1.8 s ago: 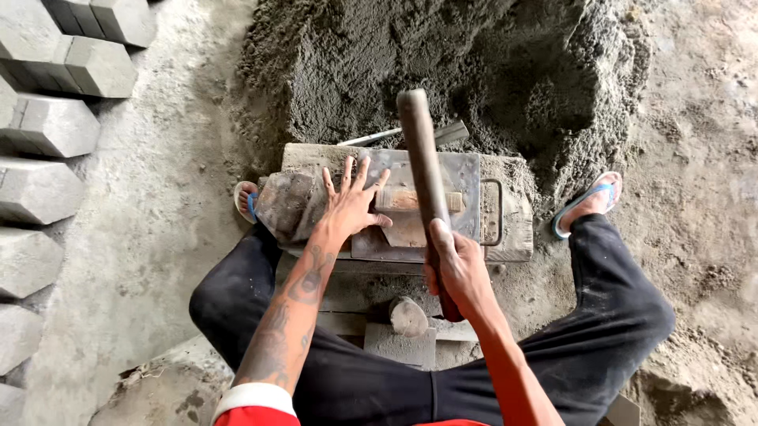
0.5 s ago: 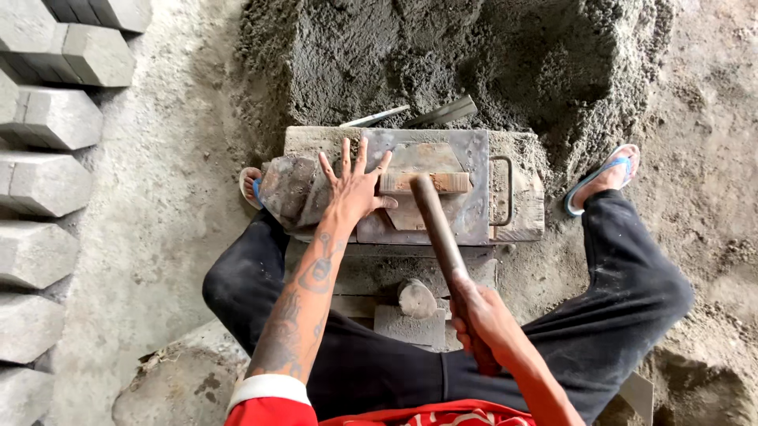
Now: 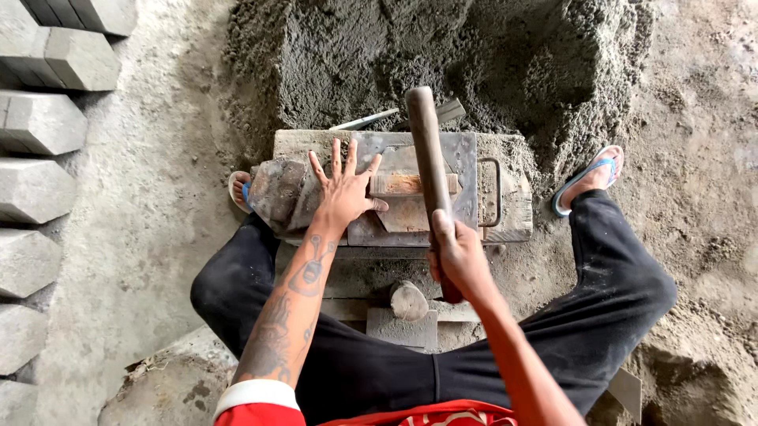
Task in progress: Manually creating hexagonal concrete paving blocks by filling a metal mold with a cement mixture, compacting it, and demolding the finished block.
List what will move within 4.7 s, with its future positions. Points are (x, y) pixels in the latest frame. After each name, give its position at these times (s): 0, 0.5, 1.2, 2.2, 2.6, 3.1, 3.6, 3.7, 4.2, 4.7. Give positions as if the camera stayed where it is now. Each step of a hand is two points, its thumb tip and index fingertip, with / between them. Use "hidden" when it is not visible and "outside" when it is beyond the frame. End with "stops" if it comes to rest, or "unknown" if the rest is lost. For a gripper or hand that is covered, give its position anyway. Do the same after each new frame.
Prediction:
metal tamping rod: (435, 192) (443, 219) (428, 214) (433, 227) (493, 202) (482, 209) stops
hexagonal press plate with wooden handle: (413, 186) (413, 186) (413, 186) (413, 186) (413, 176) (412, 185) (416, 183) (406, 174) (133, 351) outside
left hand: (391, 209)/(379, 158) (392, 212)/(379, 159) (396, 195)/(376, 156) (395, 207)/(383, 159) (403, 189)/(407, 165) (398, 194)/(396, 169) (391, 192)/(392, 178) (382, 189)/(383, 173) (158, 359)/(126, 356) outside
right hand: (437, 214)/(429, 243) (441, 217)/(433, 255) (429, 221)/(425, 257) (437, 233)/(436, 267) (503, 205)/(488, 236) (451, 193)/(464, 172) (441, 196)/(438, 169) (435, 185)/(430, 162) (170, 334)/(148, 317) (188, 424)/(171, 407)

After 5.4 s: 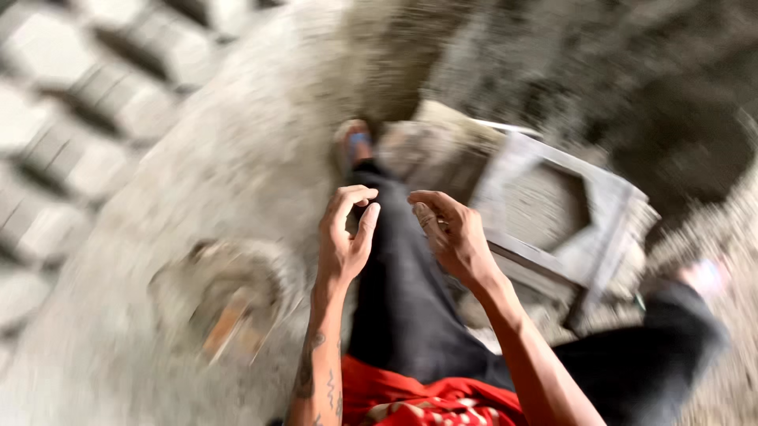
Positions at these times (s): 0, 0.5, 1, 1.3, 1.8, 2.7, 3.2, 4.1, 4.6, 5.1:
flat rectangular metal scraper: outside outside outside outside (749, 351) (564, 169) (501, 189) (543, 184) (514, 199) (541, 184)
left hand: (376, 204)/(378, 195) outside outside outside (714, 292)/(721, 299) (490, 124)/(494, 131) (484, 125)/(487, 130) (476, 124)/(484, 126) (478, 136)/(485, 138) (512, 155)/(514, 158)
right hand: (420, 209)/(411, 196) outside outside outside outside (578, 181)/(588, 186) (516, 194)/(518, 206) (545, 202)/(552, 208) (516, 221)/(519, 223) (568, 219)/(567, 206)

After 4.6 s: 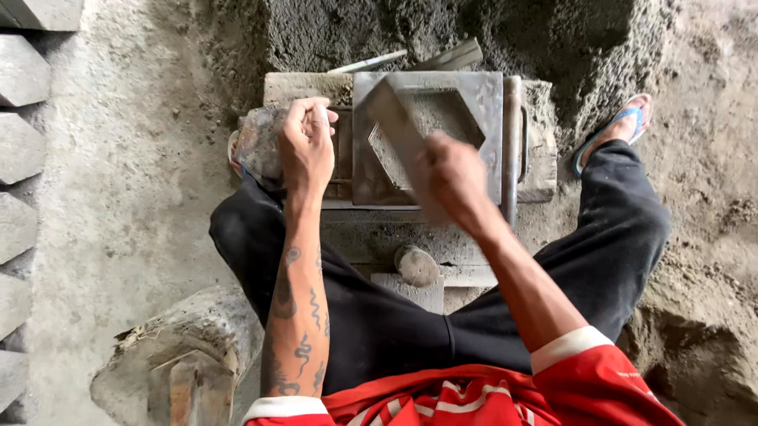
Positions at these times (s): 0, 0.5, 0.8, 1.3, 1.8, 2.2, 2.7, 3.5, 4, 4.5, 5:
flat rectangular metal scraper: (409, 148) (427, 121) (609, 162) (635, 350) (543, 356) (538, 340) (511, 336) (640, 359) (698, 241) (495, 141) (498, 99)
left hand: (319, 111)/(330, 108) (365, 115)/(373, 114) (507, 145)/(513, 149) (717, 307)/(713, 308) (606, 313)/(595, 313) (600, 314)/(590, 315) (597, 319)/(587, 320) (736, 296)/(700, 292) (665, 137)/(672, 127) (380, 122)/(385, 86) (387, 123)/(385, 91)
right hand: (414, 174)/(420, 173) (462, 150)/(456, 136) (613, 169)/(609, 168) (633, 352)/(626, 353) (537, 356)/(533, 352) (540, 342)/(530, 341) (506, 335)/(499, 337) (623, 364)/(624, 368) (683, 256)/(682, 252) (476, 164)/(477, 153) (512, 109)/(518, 110)

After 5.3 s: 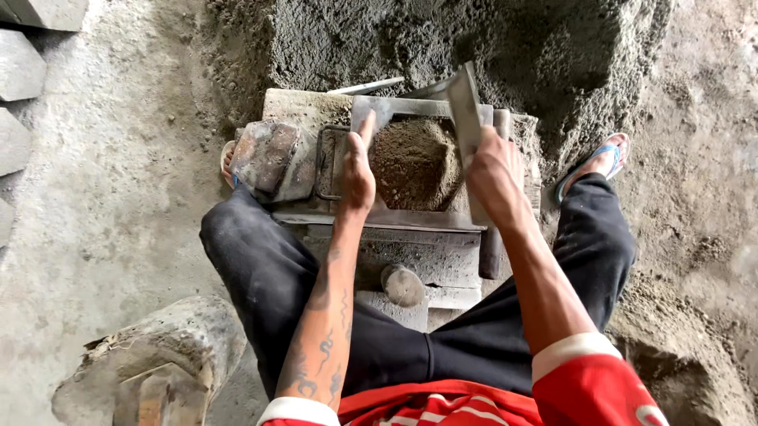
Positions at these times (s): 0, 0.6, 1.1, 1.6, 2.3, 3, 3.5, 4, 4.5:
flat rectangular metal scraper: (471, 140) (495, 168) (491, 172) (483, 177) (485, 184) (485, 185) (488, 176) (391, 172) (481, 168)
left hand: (355, 138)/(374, 108) (389, 192)/(390, 184) (421, 195)/(416, 190) (412, 194)/(409, 193) (401, 203)/(397, 205) (415, 182)/(414, 182) (392, 169)/(396, 172) (333, 156)/(343, 141) (378, 155)/(385, 136)
right hand: (471, 163)/(472, 160) (487, 168)/(501, 169) (490, 171)/(505, 168) (481, 175)/(495, 191) (484, 183)/(497, 200) (484, 181)/(497, 198) (483, 172)/(497, 190) (391, 170)/(402, 183) (475, 165)/(484, 193)

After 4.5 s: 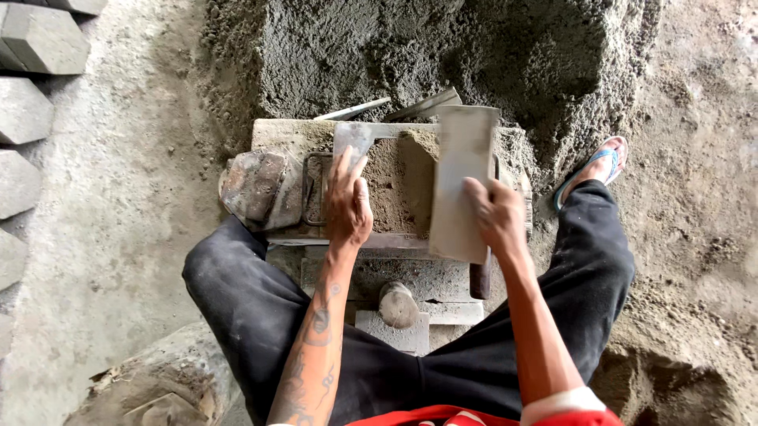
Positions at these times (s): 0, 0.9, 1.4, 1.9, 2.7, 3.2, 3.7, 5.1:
flat rectangular metal scraper: (463, 183) (431, 132) (428, 180) (449, 190) (405, 225) (486, 192) (424, 176) (633, 355)
left hand: (357, 178)/(366, 157) (283, 181)/(310, 140) (307, 179)/(326, 140) (371, 178)/(374, 147) (254, 184)/(279, 136) (346, 166)/(360, 132) (371, 167)/(370, 139) (734, 334)/(712, 301)
right hand: (456, 181)/(468, 207) (451, 174)/(449, 175) (430, 183)/(433, 189) (466, 182)/(460, 202) (450, 173)/(442, 175) (498, 188)/(499, 205) (440, 174)/(439, 195) (653, 364)/(629, 374)

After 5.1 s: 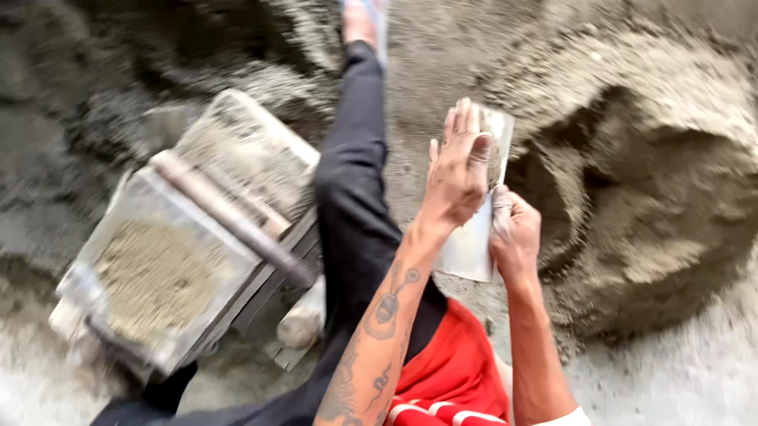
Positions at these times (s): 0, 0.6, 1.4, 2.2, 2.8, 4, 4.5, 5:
flat rectangular metal scraper: (477, 199) (535, 193) stops
left hand: (490, 137)/(476, 101) (476, 167)/(476, 186) (447, 141)/(454, 127) (33, 373)/(32, 328) (66, 365)/(36, 339) (49, 343)/(35, 300) (74, 348)/(36, 324) (11, 424)/outside
right hand: (504, 184)/(494, 213) (541, 203)/(532, 214) (477, 146)/(470, 137) (181, 253)/(172, 255) (180, 242)/(169, 221) (92, 275)/(80, 269) (112, 292)/(77, 258) (166, 359)/(112, 290)

